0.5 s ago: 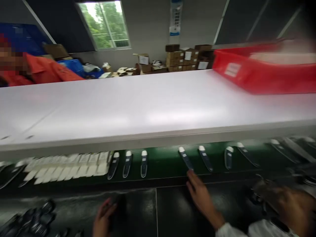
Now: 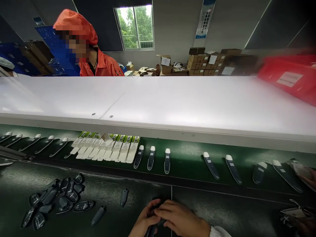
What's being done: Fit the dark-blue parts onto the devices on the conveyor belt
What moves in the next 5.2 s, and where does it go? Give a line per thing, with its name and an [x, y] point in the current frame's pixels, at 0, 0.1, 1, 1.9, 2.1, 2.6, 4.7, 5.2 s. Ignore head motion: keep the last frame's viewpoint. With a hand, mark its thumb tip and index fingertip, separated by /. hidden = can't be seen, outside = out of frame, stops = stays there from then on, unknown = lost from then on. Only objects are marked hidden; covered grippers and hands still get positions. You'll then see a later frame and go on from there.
dark-blue battery cover: [156, 211] [160, 202] [175, 164] [185, 162] [185, 162] [185, 162] hidden hidden
dark-blue battery cover: hidden [143, 206] [128, 193] [172, 164] [175, 164] [181, 165] hidden hidden
dark-blue battery cover: hidden hidden hidden [135, 184] [138, 183] [156, 178] hidden [87, 160]
left hand: [160, 215]/[160, 201] [147, 205]/[146, 197] [134, 190]/[133, 192] [145, 191]/[144, 190] [149, 191]/[148, 190] [162, 187]/[161, 187] [56, 215]/[61, 212] unknown
right hand: [167, 227]/[153, 214] [166, 205]/[159, 193] [177, 171]/[180, 164] [172, 170]/[174, 163] [175, 171]/[177, 164] [163, 197]/[164, 181] unknown

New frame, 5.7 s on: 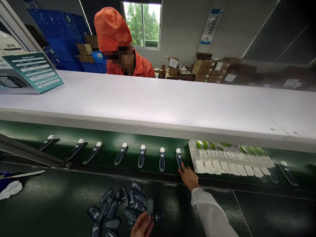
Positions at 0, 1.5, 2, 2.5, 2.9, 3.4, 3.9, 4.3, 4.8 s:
dark-blue battery cover: [180, 163] [191, 163] stops
dark-blue battery cover: [150, 207] [171, 160] stops
dark-blue battery cover: hidden [146, 204] [148, 172] [165, 161] [182, 155] stops
dark-blue battery cover: hidden hidden [132, 206] [135, 199] [139, 189] [145, 182] [164, 162] [173, 162] [179, 164]
left hand: [148, 216]/[145, 213] [155, 201]/[157, 208] [140, 205]/[139, 199] [135, 201]/[135, 197] [145, 193]/[143, 193] [150, 190]/[151, 187] [135, 198]/[140, 188] [131, 196]/[140, 185] [151, 190]/[154, 189]
right hand: [181, 170]/[182, 163] [167, 200]/[161, 190] [161, 181]/[157, 175] [168, 171]/[169, 166] [164, 183]/[164, 174] [148, 190]/[148, 188] [164, 167]/[165, 166] [174, 168]/[174, 165] [178, 171]/[178, 165]

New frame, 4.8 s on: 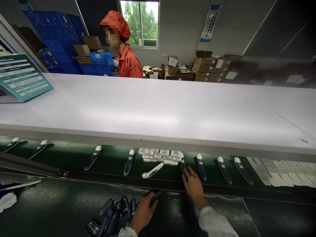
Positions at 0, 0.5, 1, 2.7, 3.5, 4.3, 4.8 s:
white and dark-blue thermometer: [153, 171] [162, 169] [160, 193] [141, 231] [138, 222] [151, 165] [153, 164]
dark-blue battery cover: [185, 170] [198, 174] stops
dark-blue battery cover: [156, 197] [178, 205] [179, 190] [163, 224] [155, 224] [155, 169] [157, 168]
left hand: [155, 199]/[158, 197] [157, 177]/[158, 169] [144, 189]/[154, 182] [141, 236]/[145, 221] [141, 224]/[145, 216] [122, 205]/[136, 192] [139, 193]/[141, 199]
right hand: [183, 177]/[182, 170] [178, 209]/[175, 197] [179, 193]/[176, 183] [159, 226]/[162, 222] [149, 227]/[143, 220] [153, 175]/[159, 169] [140, 208]/[137, 200]

